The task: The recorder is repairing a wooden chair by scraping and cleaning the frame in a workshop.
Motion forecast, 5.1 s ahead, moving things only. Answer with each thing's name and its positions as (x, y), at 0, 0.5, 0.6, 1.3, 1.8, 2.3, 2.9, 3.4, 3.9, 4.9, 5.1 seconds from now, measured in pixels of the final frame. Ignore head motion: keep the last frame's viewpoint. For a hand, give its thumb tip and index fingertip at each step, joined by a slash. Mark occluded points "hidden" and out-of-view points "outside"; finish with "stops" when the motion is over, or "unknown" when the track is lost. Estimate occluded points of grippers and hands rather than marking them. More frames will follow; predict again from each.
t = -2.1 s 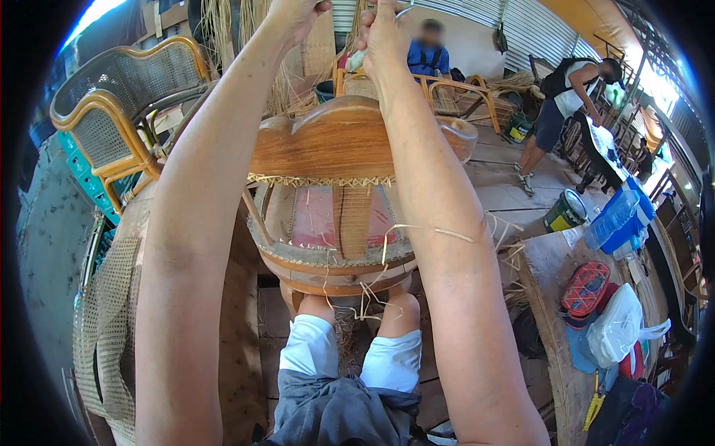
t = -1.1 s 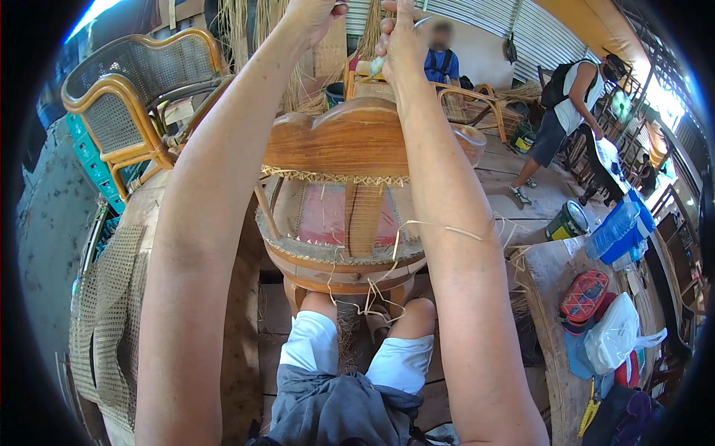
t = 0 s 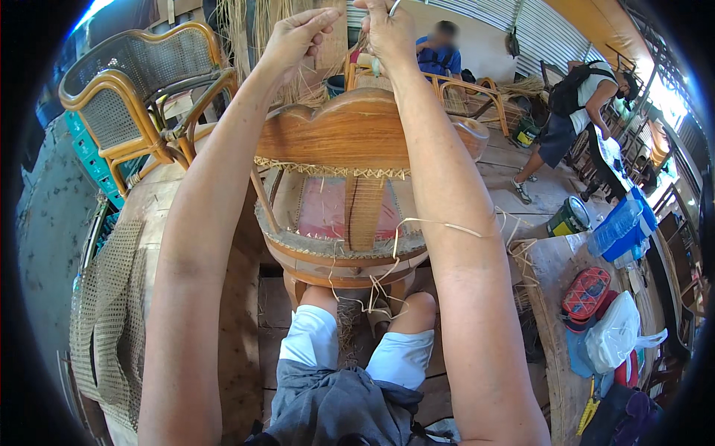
wooden chair with carved backrest: (355, 198) (355, 198) (355, 198) (355, 198) (355, 198) (355, 198) (340, 192) (333, 205) (343, 227) (358, 171) (363, 167)
long thin rattan strand: (398, 232) (418, 210) (417, 214) (422, 217) (397, 278) (361, 352) (324, 316) (403, 343) (415, 387) hidden hidden
small knife with pale handle: (385, 25) hidden hidden hidden hidden (404, 215) (356, 74) hidden hidden hidden (431, 130)
right hand: outside/(355, 7) outside/(374, 0) outside/(375, 1) outside (395, 4)/(391, 11) (384, 195)/(375, 192) (345, 73)/(362, 73) (334, 93)/(340, 87) (441, 373)/(446, 366) (436, 200)/(446, 204) (404, 124)/(426, 135)

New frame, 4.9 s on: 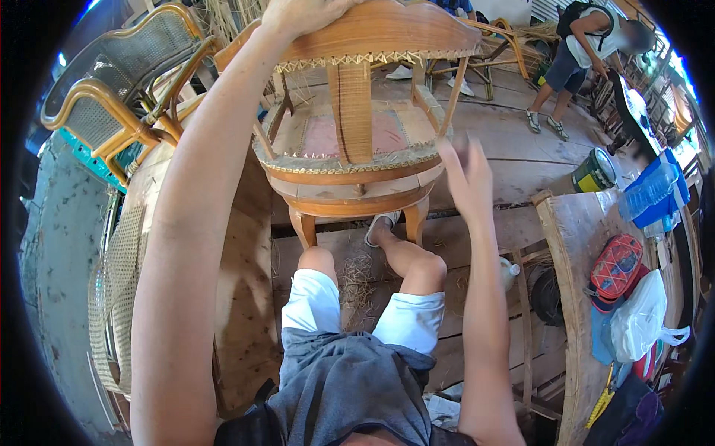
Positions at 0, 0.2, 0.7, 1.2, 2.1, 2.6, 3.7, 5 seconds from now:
wooden chair with carved backrest: (352, 120) (359, 115) (356, 109) (356, 107) (356, 107) stops
small knife with pale handle: hidden (434, 66) (389, 56) (430, 44) (436, 41) (434, 44) hidden (405, 61)
right hand: (447, 149)/(460, 153) (399, 61)/(431, 74) (380, 69)/(382, 79) (409, 41)/(430, 59) (417, 47)/(446, 47) (414, 54)/(443, 50) (390, 134)/(389, 136) (381, 49)/(397, 65)

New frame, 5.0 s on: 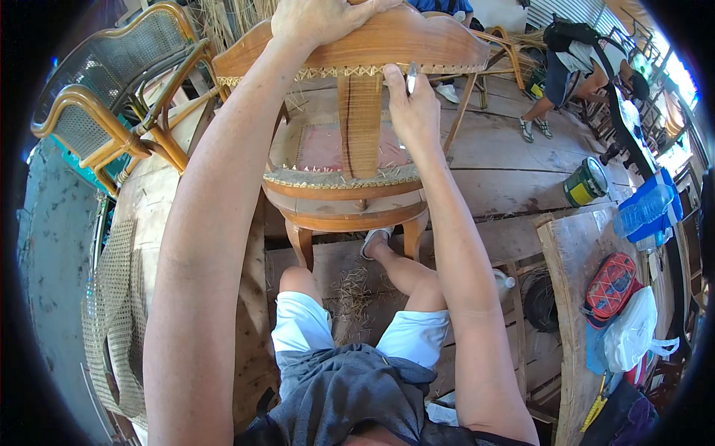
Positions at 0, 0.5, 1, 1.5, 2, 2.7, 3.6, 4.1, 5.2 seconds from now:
small knife with pale handle: (411, 80) (415, 78) (420, 75) (424, 73) (416, 66) (405, 58) (410, 55) (412, 54) hidden
right hand: (388, 68)/(401, 84) (357, 137)/(373, 139) (401, 63)/(418, 84) (419, 71)/(436, 86) (417, 63)/(442, 76) (403, 65)/(429, 58) (407, 74)/(427, 83) (388, 70)/(432, 62) (358, 73)/(395, 56)

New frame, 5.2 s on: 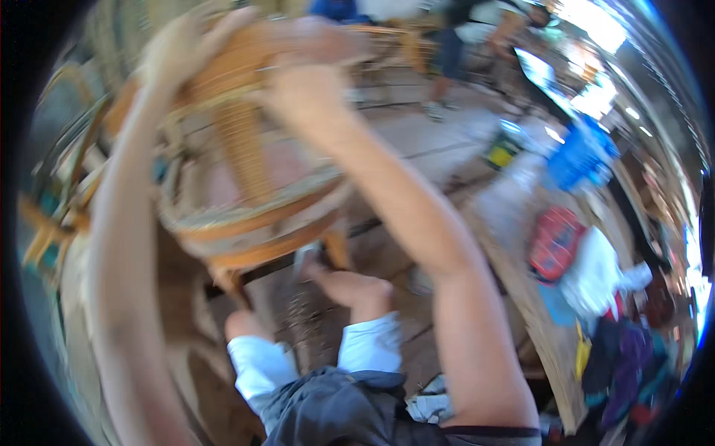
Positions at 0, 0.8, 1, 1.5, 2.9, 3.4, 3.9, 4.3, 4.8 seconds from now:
small knife with pale handle: hidden hidden (310, 82) (245, 184) hidden (247, 189) (259, 77) hidden hidden
left hand: (249, 17)/(220, 14) (272, 11)/(237, 14) (275, 10)/(242, 13) (271, 8)/(232, 16) (279, 9)/(238, 15) stops
right hand: (252, 104)/(287, 77) (284, 131)/(315, 122) (286, 88)/(312, 95) (231, 171)/(248, 164) (264, 121)/(297, 105) (251, 182)/(270, 164) (250, 92)/(285, 76) (249, 146)/(275, 136) (243, 96)/(281, 79)

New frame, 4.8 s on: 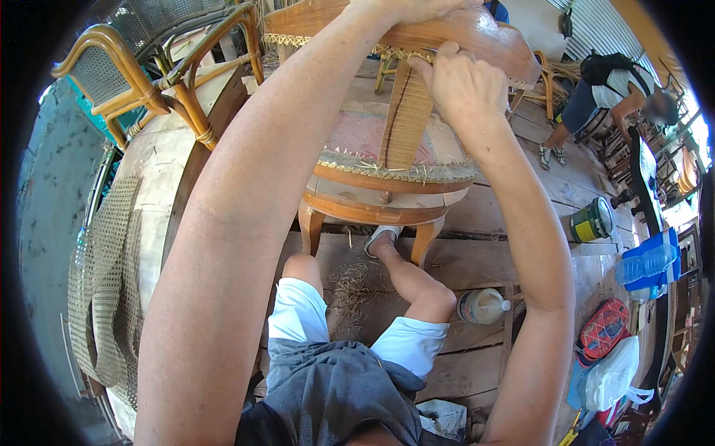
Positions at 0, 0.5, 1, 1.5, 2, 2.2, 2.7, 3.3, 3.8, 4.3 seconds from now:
wooden chair with carved backrest: (393, 127) (394, 118) (391, 128) (396, 128) (389, 129) (392, 129) (399, 109) (388, 126) (415, 133) (401, 164)
small knife with pale handle: hidden hidden hidden (442, 83) (457, 128) (456, 124) hidden hidden (332, 263) (357, 274)
left hand: (478, 1)/outside (478, 2)/outside outside outside (475, 1)/outside (480, 1)/outside outside outside (476, 2)/outside (435, 8)/outside
right hand: (412, 63)/(452, 65) (382, 141)/(404, 135) (419, 58)/(450, 69) (420, 81)/(427, 96) (428, 65)/(425, 90) (433, 61)/(426, 89) (366, 122)/(400, 133) (413, 47)/(444, 58) (336, 271)/(344, 274) (353, 277)/(355, 274)

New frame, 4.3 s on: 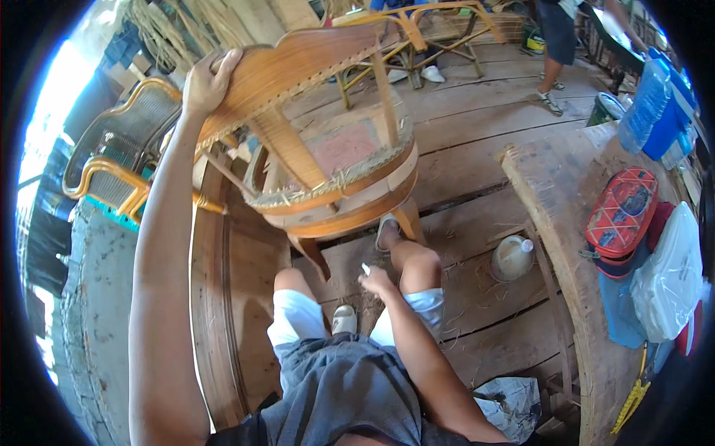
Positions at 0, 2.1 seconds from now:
left hand: (242, 49)/(234, 53) (201, 31)/(200, 46)
right hand: (362, 273)/(367, 271) (375, 225)/(357, 233)

